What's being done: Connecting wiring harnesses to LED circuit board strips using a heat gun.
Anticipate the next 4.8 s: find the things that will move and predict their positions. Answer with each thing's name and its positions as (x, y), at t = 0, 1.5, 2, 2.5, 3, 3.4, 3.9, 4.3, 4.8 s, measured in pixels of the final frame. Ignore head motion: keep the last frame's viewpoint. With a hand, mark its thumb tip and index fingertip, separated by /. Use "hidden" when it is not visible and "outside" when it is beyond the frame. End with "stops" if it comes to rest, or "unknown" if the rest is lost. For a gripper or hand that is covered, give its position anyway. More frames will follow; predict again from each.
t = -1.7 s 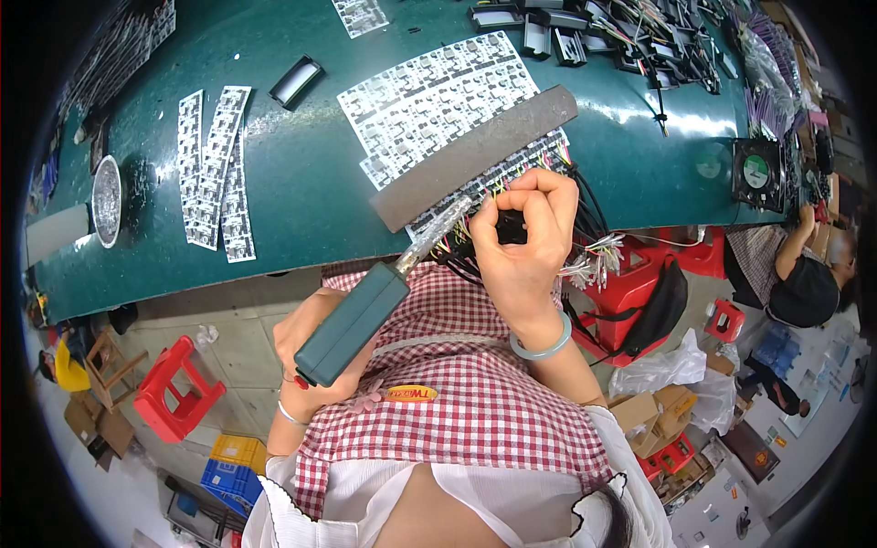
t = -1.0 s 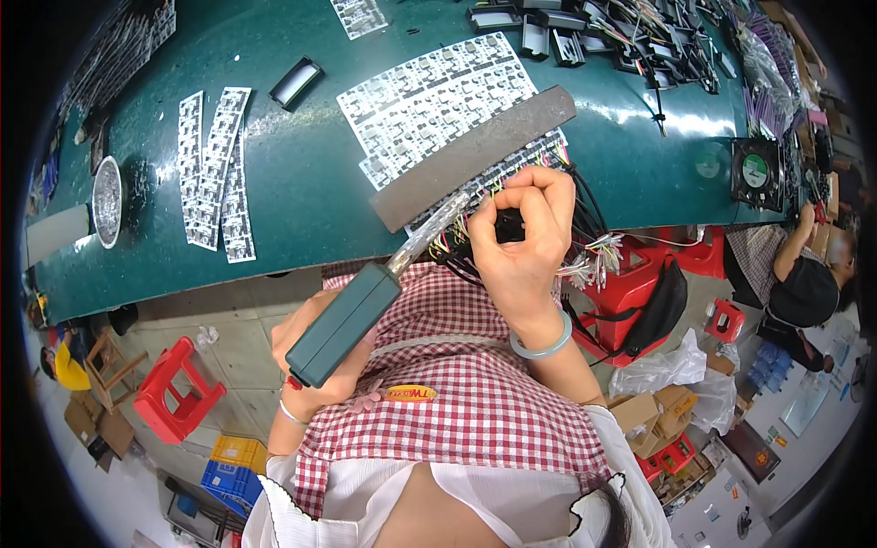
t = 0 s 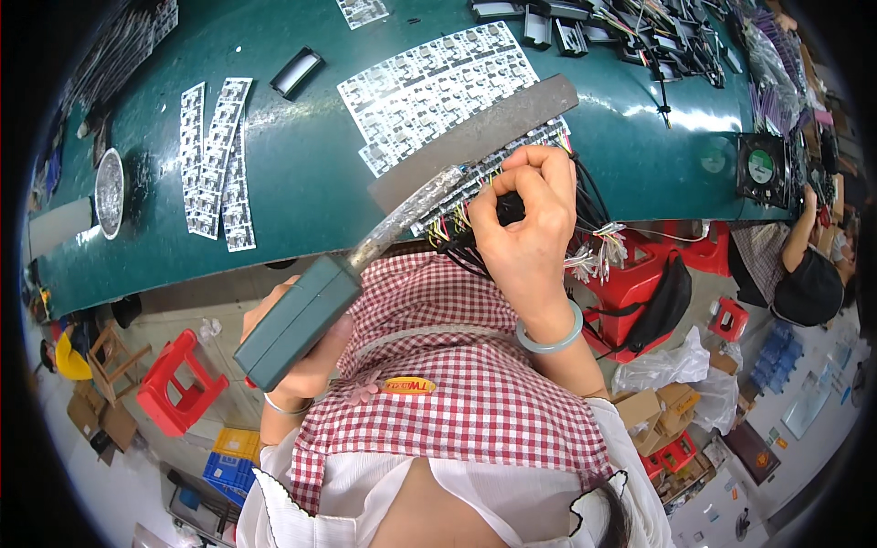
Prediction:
dark green soldering gun: (319, 301) (344, 304) (354, 303) (333, 312) (343, 303) (350, 298) (357, 294) (252, 311) (105, 322)
left hand: (341, 318)/(328, 293) (353, 328)/(342, 305) (351, 335)/(343, 312) (342, 332)/(331, 308) (352, 328)/(340, 298) (355, 324)/(346, 296) (357, 316)/(345, 289) (300, 323)/(268, 293) (138, 302)/(124, 300)

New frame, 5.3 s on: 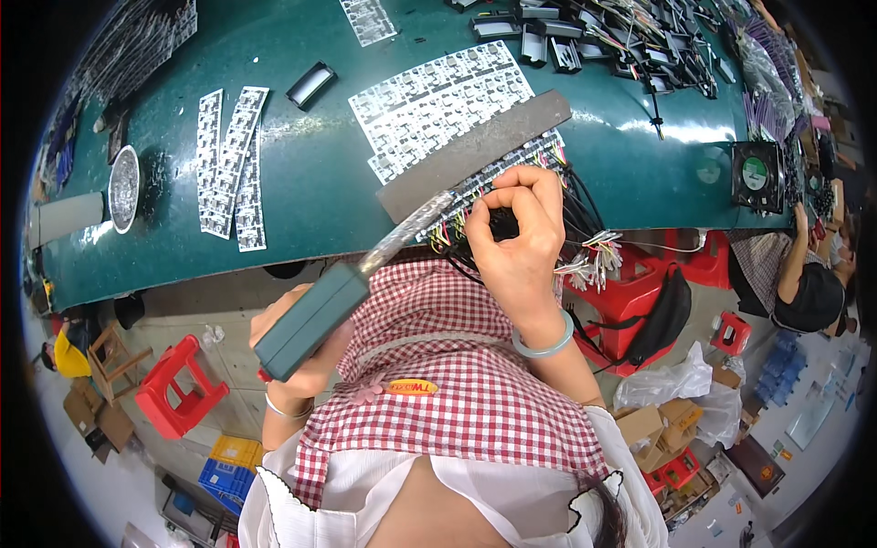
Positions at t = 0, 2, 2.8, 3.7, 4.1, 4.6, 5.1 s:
dark green soldering gun: (330, 301) (67, 411) (123, 332) (133, 330) (174, 247) (324, 208) (372, 223)
black wiring harness with colored leads: (503, 223) (522, 214) hidden hidden hidden hidden hidden
black wiring harness with colored leads: (654, 101) (654, 101) (740, 97) (650, 147) (582, 237) (474, 282) (490, 290)
right hand: (485, 209)/(492, 208) (502, 198)/(511, 196) (739, 99)/(734, 98) (615, 106)/(620, 104) (547, 182)/(558, 178) (403, 281)/(417, 276) (443, 269)/(438, 269)

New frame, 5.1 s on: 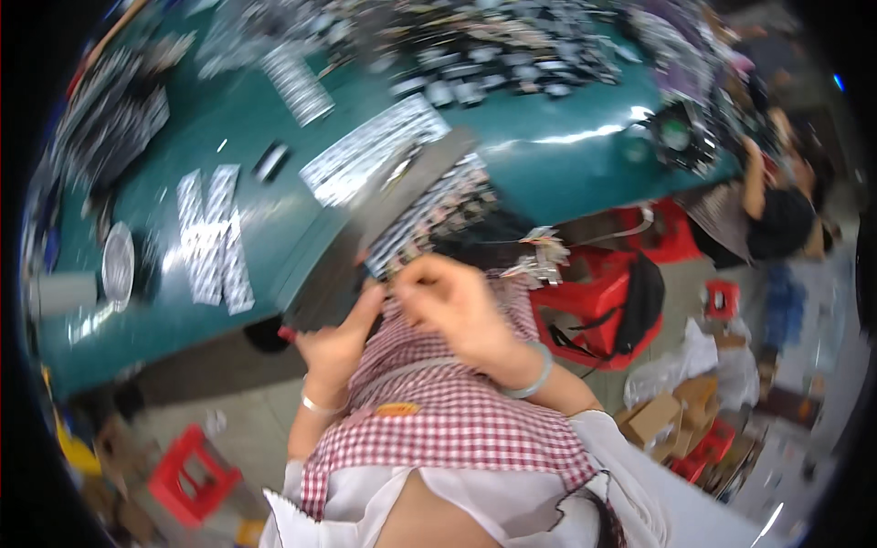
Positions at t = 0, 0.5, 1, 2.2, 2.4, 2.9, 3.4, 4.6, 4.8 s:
dark green soldering gun: (336, 267) (302, 318) (326, 357) (328, 355) (333, 353) (332, 350) (333, 349) (318, 359) (323, 359)
black wiring harness with colored leads: (445, 301) (434, 247) (428, 252) (427, 254) (428, 253) (435, 249) (432, 250) stops
left hand: (373, 292)/(346, 254) (335, 346)/(318, 323) (342, 374)/(330, 354) (343, 370)/(330, 350) (345, 369)/(330, 349) (344, 369)/(333, 352) (345, 368)/(333, 351) (331, 372)/(322, 356) (332, 372)/(320, 352)
right hand: (400, 290)/(397, 292) (417, 242)/(424, 237) stops

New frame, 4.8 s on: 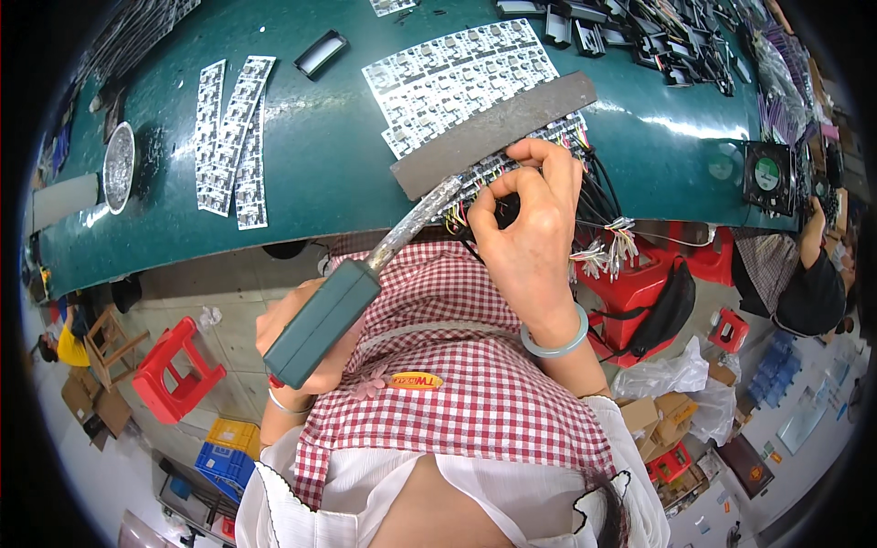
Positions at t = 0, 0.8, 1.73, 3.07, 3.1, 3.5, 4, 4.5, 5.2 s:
dark green soldering gun: (341, 303) (345, 305) (329, 308) (123, 328) (114, 307) (167, 248) (339, 289) (356, 302) (364, 309)
black wiring harness with colored leads: (508, 210) (506, 212) (501, 208) (517, 213) (513, 212) (534, 221) (502, 215) (498, 218) (493, 219)
left hand: (348, 320)/(339, 296) (350, 325)/(344, 300) (345, 326)/(336, 302) (139, 297)/(126, 300) (133, 293)/(121, 297) (201, 265)/(184, 250) (358, 324)/(340, 295) (364, 327)/(357, 307) (366, 325)/(354, 306)
right hand: (493, 198)/(504, 196) (487, 199)/(494, 194) (484, 198)/(492, 193) (495, 194)/(503, 194) (496, 193)/(503, 193) (516, 198)/(526, 198) (480, 199)/(488, 191) (480, 201)/(487, 196) (476, 202)/(483, 197)

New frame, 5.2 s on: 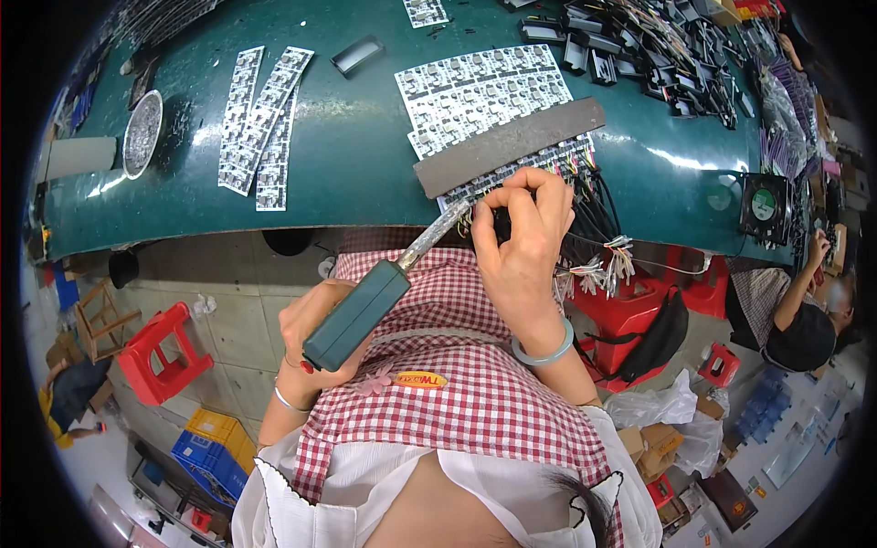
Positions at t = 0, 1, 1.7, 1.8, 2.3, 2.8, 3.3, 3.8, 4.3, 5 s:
dark green soldering gun: (371, 300) (98, 279) (126, 270) (131, 259) (128, 262) (133, 200) (329, 165) (358, 226) (362, 240) (332, 277)
black wiring harness with colored leads: (503, 225) (516, 264) hidden hidden hidden hidden hidden hidden hidden hidden
black wiring harness with colored leads: hidden hidden (638, 37) (634, 25) outside hidden (496, 212) (481, 269) (496, 307) (520, 234)
left hand: (371, 316)/(362, 296) (127, 256)/(118, 251) (157, 253)/(143, 244) (161, 247)/(149, 236) (162, 239)/(171, 264) (164, 231)/(152, 235) (376, 201)/(335, 151) (419, 270)/(378, 196) (421, 288)/(402, 242) (366, 312)/(348, 284)
right hand: (487, 210)/(495, 204) (575, 173)/(583, 168) (661, 59)/(665, 57) (657, 52)/(665, 49) outside unknown

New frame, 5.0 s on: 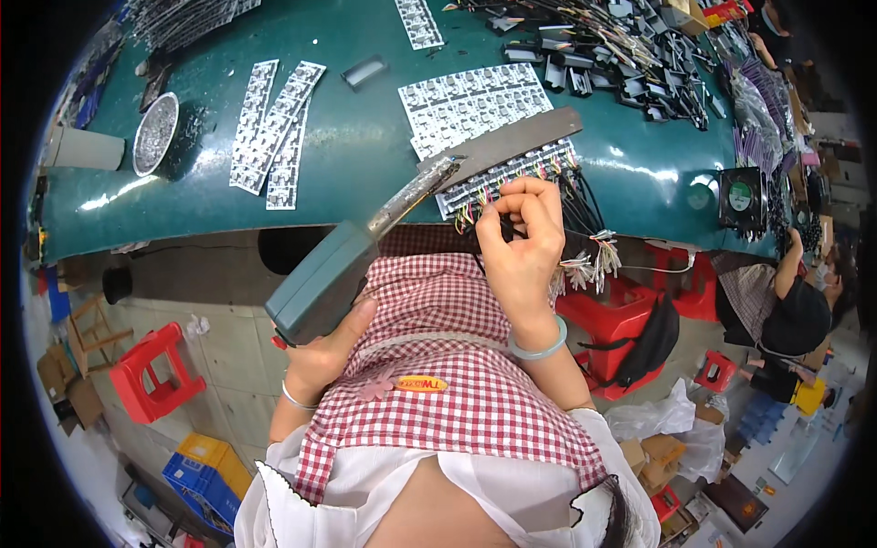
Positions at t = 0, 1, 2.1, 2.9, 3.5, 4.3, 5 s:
dark green soldering gun: (338, 267) (355, 291) (360, 291) (344, 301) (348, 298) (362, 294) (353, 298)
left hand: (371, 302)/(354, 274) (366, 316)/(357, 290) (369, 313)/(363, 292) (357, 319)/(351, 299) (359, 319)/(350, 294) (367, 314)/(361, 288) (361, 321)/(355, 301)

